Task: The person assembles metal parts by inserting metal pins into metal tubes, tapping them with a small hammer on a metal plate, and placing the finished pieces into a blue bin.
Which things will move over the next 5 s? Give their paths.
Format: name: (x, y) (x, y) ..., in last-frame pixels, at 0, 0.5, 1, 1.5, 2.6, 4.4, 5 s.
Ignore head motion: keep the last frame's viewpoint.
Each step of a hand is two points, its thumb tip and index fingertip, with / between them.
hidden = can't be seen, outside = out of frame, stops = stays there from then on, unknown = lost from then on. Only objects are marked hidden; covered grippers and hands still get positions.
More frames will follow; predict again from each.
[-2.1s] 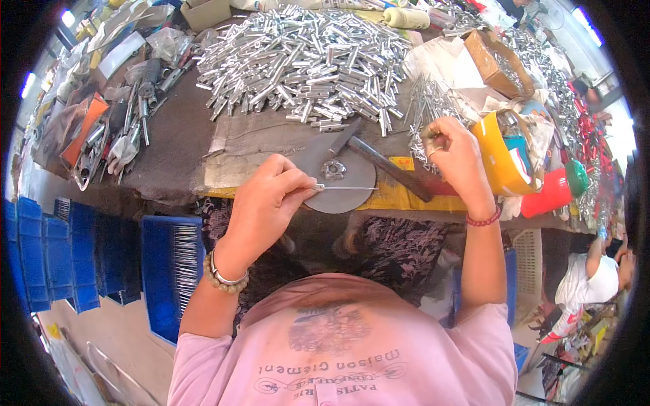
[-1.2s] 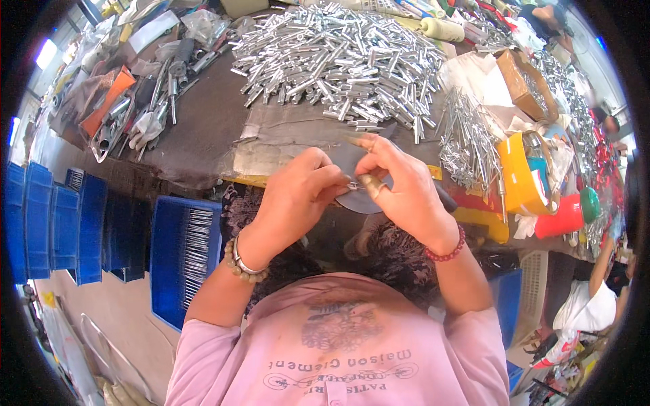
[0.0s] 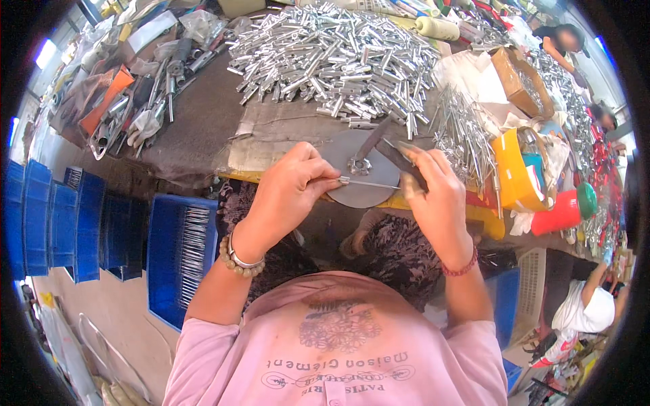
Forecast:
small hammer: (393, 154) (379, 174) (399, 169) (437, 183) (407, 189) (423, 170) (418, 185)
right hand: (411, 177)/(405, 152) (396, 201)/(386, 185) (407, 203)/(396, 184) (412, 205)/(408, 188) (404, 211)/(403, 184) (418, 197)/(416, 177) (405, 205)/(395, 194)

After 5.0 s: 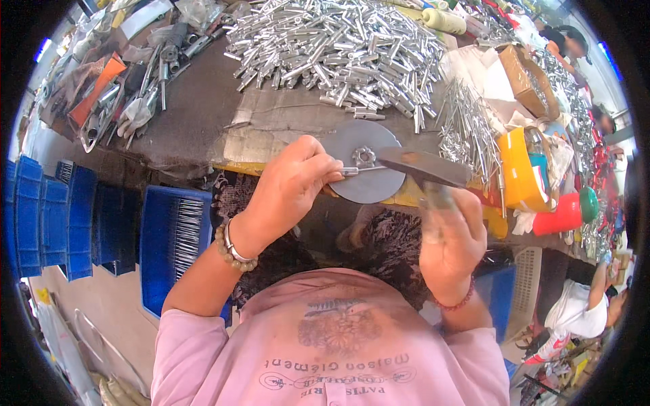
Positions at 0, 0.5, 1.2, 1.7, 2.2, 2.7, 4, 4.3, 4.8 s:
small hammer: (429, 183) (395, 176) (438, 158) (454, 147) (394, 138) (409, 128) (421, 138) (385, 140) (398, 148)
metal tube with pin attached: (362, 170) (349, 172) (368, 162) (370, 130) (359, 132) (364, 132) (366, 131) (356, 172) (347, 195)
left hand: (333, 177)/(334, 168) (333, 180)/(333, 170) (335, 168)/(335, 158) (339, 136)/(338, 128) (340, 137)/(339, 130) (341, 137)/(340, 129) (338, 138)/(340, 128) (325, 169)/(326, 162) (324, 184)/(334, 170)
right hand: (414, 203)/(405, 191) (406, 206)/(397, 186) (433, 199)/(437, 158) (450, 195)/(459, 151) (414, 185)/(401, 151) (422, 177)/(414, 141) (424, 173)/(426, 137) (400, 163)/(399, 146) (364, 230)/(366, 221)

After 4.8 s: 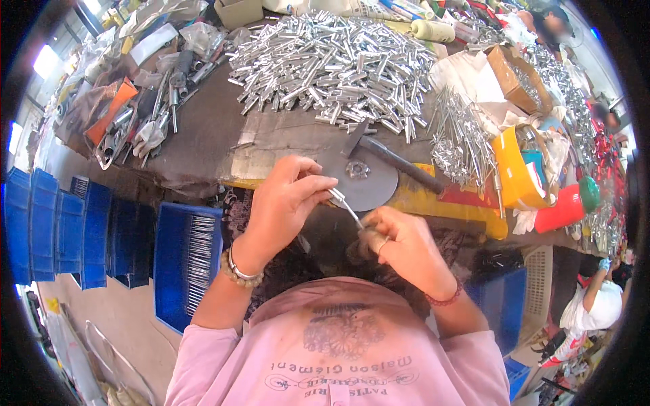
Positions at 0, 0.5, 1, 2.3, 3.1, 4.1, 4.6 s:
metal tube with pin attached: (345, 205) (342, 208) (265, 213) hidden hidden hidden hidden
left hand: (323, 196)/(331, 182) (325, 207)/(318, 182) (263, 211)/(244, 189) (175, 252)/(172, 254) (269, 105)/(258, 101) (320, 183)/(317, 174) (328, 186)/(325, 177)
right hand: (363, 237)/(365, 229) (349, 250)/(344, 241) (333, 256)/(321, 241) (323, 247)/(319, 245) (345, 258)/(335, 245) (430, 120)/(434, 102) (426, 136)/(417, 120)

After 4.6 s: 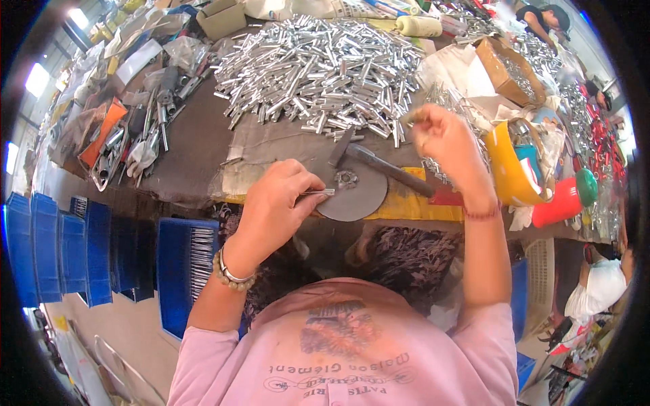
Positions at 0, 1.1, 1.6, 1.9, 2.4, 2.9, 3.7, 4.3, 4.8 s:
small hammer: (378, 164) (378, 164) (378, 164) (378, 164) (378, 164) (378, 164) (378, 164) (366, 155) (366, 190)
thin metal pin: hidden (342, 195) (339, 197) (350, 198) (358, 198) stops
right hand: (416, 140)/(406, 123) (369, 204)/(367, 200) (361, 209)/(358, 200) (379, 190)/(375, 185) (429, 148)/(431, 143) (408, 159)/(411, 149) (342, 189)/(336, 174) (388, 174)/(379, 155) (386, 216)/(372, 196)

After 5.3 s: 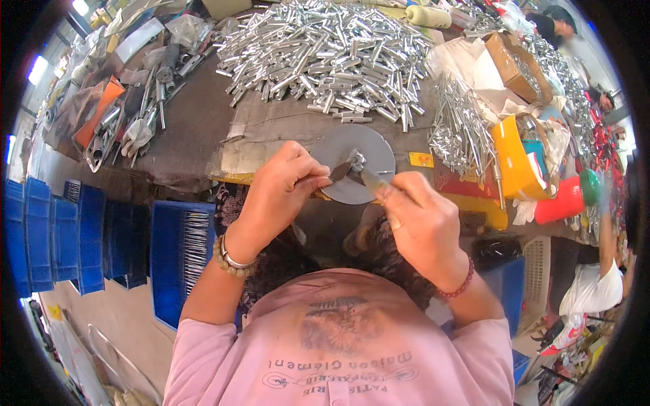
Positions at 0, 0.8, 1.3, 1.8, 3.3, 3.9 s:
small hammer: (368, 179) (382, 158) stops
short silver metal tube: (327, 178) (332, 187) (334, 188) (233, 195) hidden hidden
thin metal pin: (359, 188) (353, 199) (343, 222) (261, 227) hidden hidden
left hand: (322, 183)/(319, 177) (323, 189)/(325, 177) (322, 201)/(312, 168) (239, 207)/(221, 186) (214, 126)/(209, 118) (247, 107)/(243, 90)
right hand: (392, 205)/(373, 184) (373, 218)/(380, 211) (346, 244)/(339, 235) (345, 234)/(338, 219) (329, 242)/(318, 233) (334, 250)/(323, 236)

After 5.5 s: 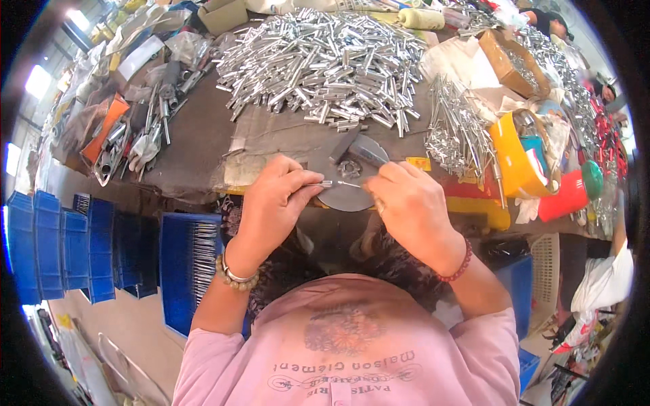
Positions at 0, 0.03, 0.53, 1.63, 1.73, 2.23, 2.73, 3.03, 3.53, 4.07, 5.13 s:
small hammer: (368, 154) (368, 154) (368, 154) (368, 154) (368, 154) (368, 154) (368, 154) (368, 154) (368, 154) (382, 162) (398, 172)
short silver metal tube: (323, 184) (324, 184) (325, 180) (326, 188) (328, 188) (321, 188) (312, 189) (337, 185) (330, 188) stops
thin metal pin: (349, 185) (349, 184) (346, 184) (356, 188) (359, 188) (348, 189) (358, 186) (364, 185) (365, 187) (365, 189) (364, 182)
right hand: (376, 192)/(374, 189) (375, 193)/(373, 191) (374, 195)/(376, 195) (446, 137)/(443, 135) (443, 138)/(441, 137) (416, 143)/(420, 136) (331, 194)/(334, 184) (361, 180)/(358, 170) (347, 187)/(345, 181) (402, 184)/(392, 160) (407, 203)/(398, 182)

